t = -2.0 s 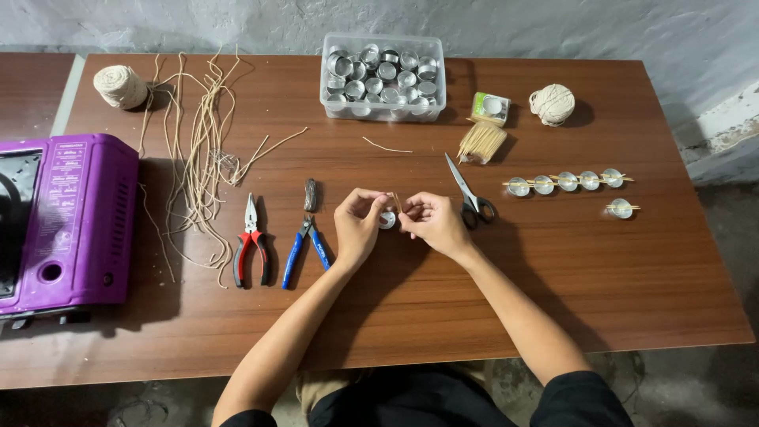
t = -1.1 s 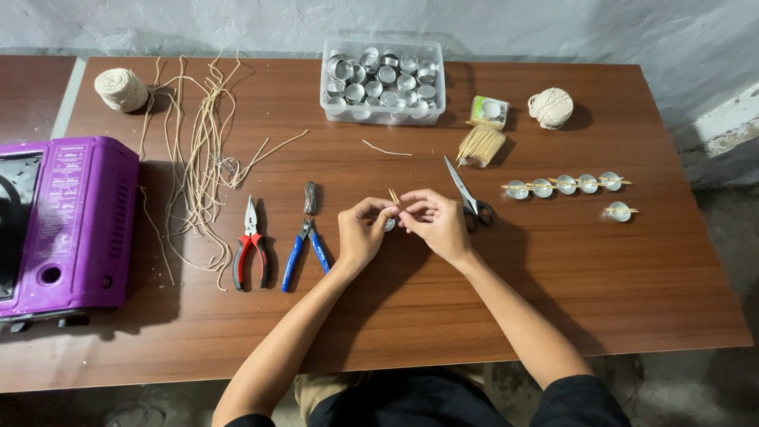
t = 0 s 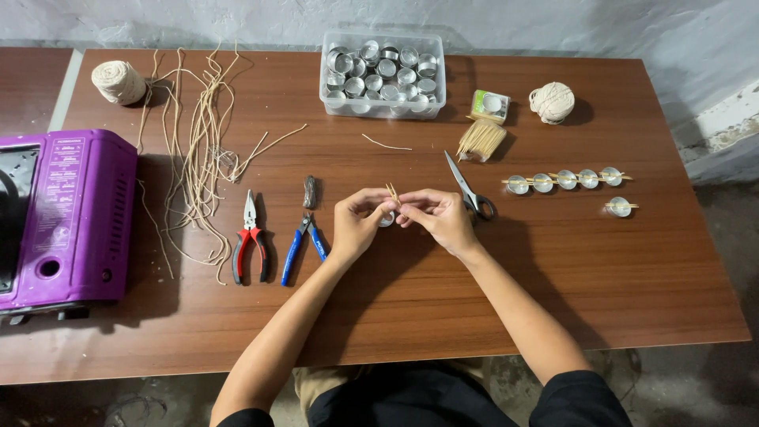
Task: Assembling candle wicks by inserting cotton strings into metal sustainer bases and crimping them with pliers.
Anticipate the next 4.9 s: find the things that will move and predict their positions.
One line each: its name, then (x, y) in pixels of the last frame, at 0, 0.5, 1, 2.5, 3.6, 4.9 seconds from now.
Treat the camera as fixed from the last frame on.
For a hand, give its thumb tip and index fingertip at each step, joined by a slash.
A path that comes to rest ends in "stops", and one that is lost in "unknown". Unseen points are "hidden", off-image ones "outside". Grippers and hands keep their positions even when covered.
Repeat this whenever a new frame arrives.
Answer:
pair of wooden toothpicks: (395, 198) (398, 204) (400, 208) (397, 222) stops
left hand: (396, 203)/(393, 191) (402, 209)/(398, 195) (400, 210)/(399, 194) (400, 214)/(398, 217) stops
right hand: (400, 209)/(398, 198) (401, 212)/(396, 192) (401, 216)/(398, 201) (401, 219)/(398, 218) (398, 221)/(394, 220) (394, 218)/(391, 220)

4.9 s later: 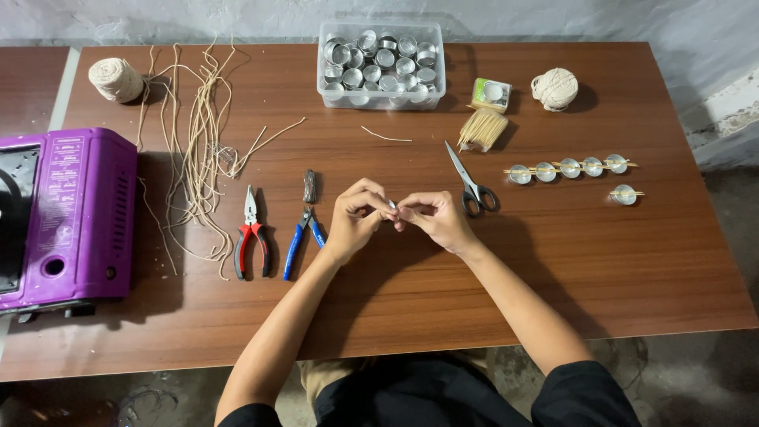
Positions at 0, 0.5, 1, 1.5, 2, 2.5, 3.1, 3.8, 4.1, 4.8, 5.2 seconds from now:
pair of wooden toothpicks: (396, 216) (397, 216) (397, 206) stops
left hand: (400, 211)/(396, 212) (398, 216)/(397, 219) (399, 214)/(395, 203) (395, 211)/(395, 204) (393, 210)/(392, 204) (393, 210)/(393, 205) (388, 204)/(389, 194) (404, 208)/(397, 188) (395, 208)/(391, 185) (390, 206)/(393, 201) (391, 207)/(394, 206)
right hand: (394, 210)/(391, 213) (395, 216)/(391, 221) (407, 201)/(401, 200) (405, 203)/(403, 199) (406, 204)/(403, 202) (403, 203)/(400, 201) (405, 201)/(402, 199) (405, 197)/(403, 196) (407, 196)/(405, 196) (403, 204)/(403, 199) (405, 199)/(403, 204)

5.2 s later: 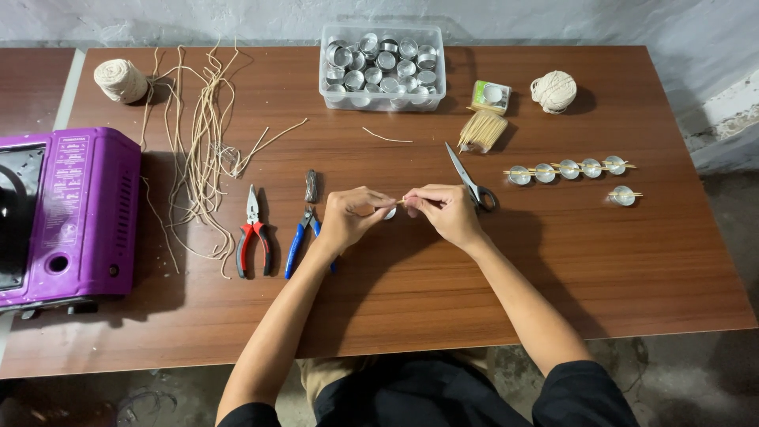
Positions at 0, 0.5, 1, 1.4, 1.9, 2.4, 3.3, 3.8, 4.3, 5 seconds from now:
small metal tealight cup: (388, 211) (388, 211) (385, 211) (385, 210) (386, 210) (386, 210) (386, 209) (383, 209) (457, 204) (619, 194)
pair of wooden toothpicks: (396, 202) (392, 202) (387, 202) (386, 204) (387, 208) (388, 209) (388, 207) (385, 208) (460, 202) (623, 193)
left hand: (391, 206)/(394, 205) (388, 210)/(390, 206) (374, 211)/(379, 204) (373, 213)/(378, 205) (376, 214)/(379, 207) (376, 215)/(378, 209) (375, 225)/(362, 200) (371, 225)/(365, 196) (374, 222)/(368, 192) (375, 224)/(373, 194)
right hand: (405, 197)/(403, 203) (401, 202)/(398, 201) (398, 201)/(396, 200) (396, 202)/(393, 201) (395, 207)/(393, 204) (398, 207)/(396, 204) (392, 228)/(391, 194) (389, 224)/(390, 200) (460, 220)/(462, 194) (601, 216)/(605, 191)

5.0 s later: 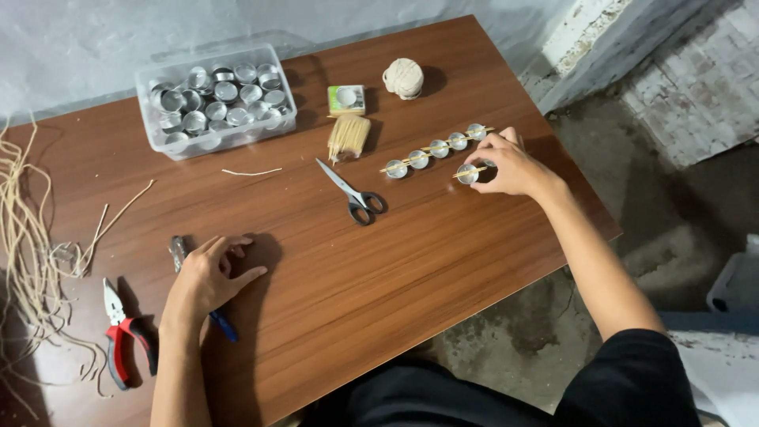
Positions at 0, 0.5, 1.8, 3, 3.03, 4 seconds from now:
small metal tealight cup: (467, 174) (476, 170) (389, 241) stops
pair of wooden toothpicks: (470, 172) (478, 168) (390, 240) stops
small metal tealight cup: hidden hidden hidden (293, 101) (288, 101) (264, 257)
left hand: (259, 272)/(247, 242) (261, 270)/(251, 240) (257, 272)/(244, 243) (298, 276)/(284, 266) (296, 276)/(282, 265) (269, 274)/(264, 239)
right hand: (474, 190)/(470, 166) (479, 190)/(475, 168) (476, 184)/(473, 147) (289, 112)/(300, 94) (287, 115)/(295, 95) (274, 269)/(261, 265)

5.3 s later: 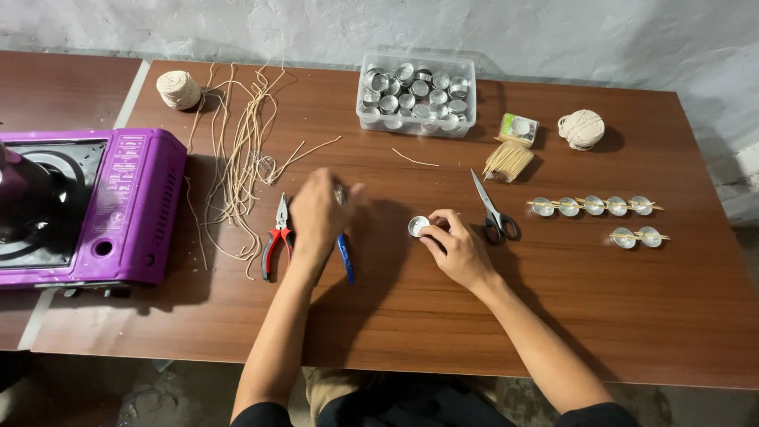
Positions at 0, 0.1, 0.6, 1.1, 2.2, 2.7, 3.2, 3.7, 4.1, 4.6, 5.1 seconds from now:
small bundle of gray wire: (340, 196) (339, 194) (398, 200) (435, 225) (447, 215) (448, 214) (421, 232) (358, 192) (351, 182) (374, 185) (392, 190)
blue-handled wire cutters: (337, 243) (337, 243) (337, 243) (337, 243) (337, 243) (337, 243) (337, 243) (337, 243) (347, 257) (399, 273) (437, 265)
left hand: (360, 192)/(337, 186) (350, 198)/(319, 193) (396, 211)/(395, 200) (433, 234)/(430, 227) (406, 204)/(409, 210) (421, 221)/(416, 188) (428, 233)/(424, 232) (372, 183)/(367, 178) (360, 176)/(362, 169) (375, 182)/(377, 175) (388, 192)/(388, 186)
right hand: (424, 238)/(424, 234) (422, 237)/(424, 236) (425, 232)/(434, 212) (431, 227)/(432, 222) (454, 210)/(452, 211) (457, 211)/(453, 211) (428, 230)/(423, 233) (344, 269)/(350, 242) (335, 282)/(345, 254) (400, 303)/(412, 253) (443, 289)/(431, 257)

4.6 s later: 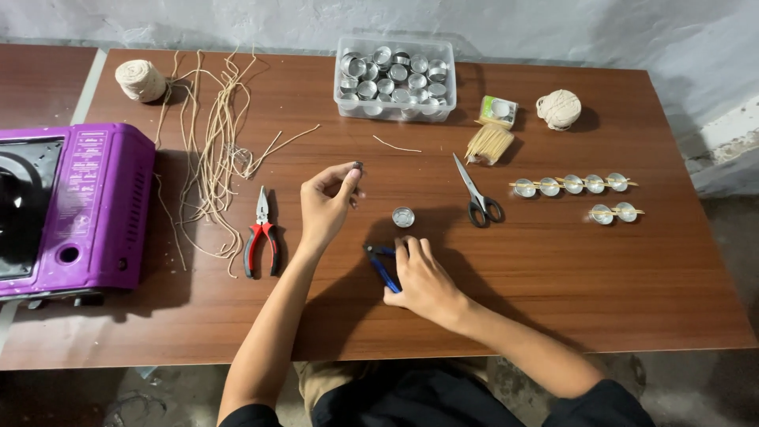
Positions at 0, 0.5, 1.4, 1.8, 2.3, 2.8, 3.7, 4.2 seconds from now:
small bundle of gray wire: (356, 173) (370, 179) (392, 193) (393, 192) (391, 192) (385, 187) (386, 189) (353, 177)
blue-handled wire cutters: (385, 262) (424, 252) (429, 214) (429, 214) (432, 211) (431, 217) (436, 210) (445, 209)
short thin piece of wire: hidden hidden hidden hidden (411, 181) (416, 181) (427, 176) hidden
left hand: (356, 171)/(358, 163) (370, 181)/(370, 174) (396, 196)/(398, 189) (395, 196)/(397, 189) (393, 196)/(395, 190) (386, 191)/(388, 181) (387, 192)/(389, 184) (356, 177)/(355, 172)
right hand: (388, 292)/(397, 242) (430, 276)/(417, 245) (422, 229)/(419, 222) (422, 228)/(419, 233) (423, 226)/(427, 241) (424, 230)/(416, 236) (425, 222)/(424, 242) (445, 210)/(427, 215)

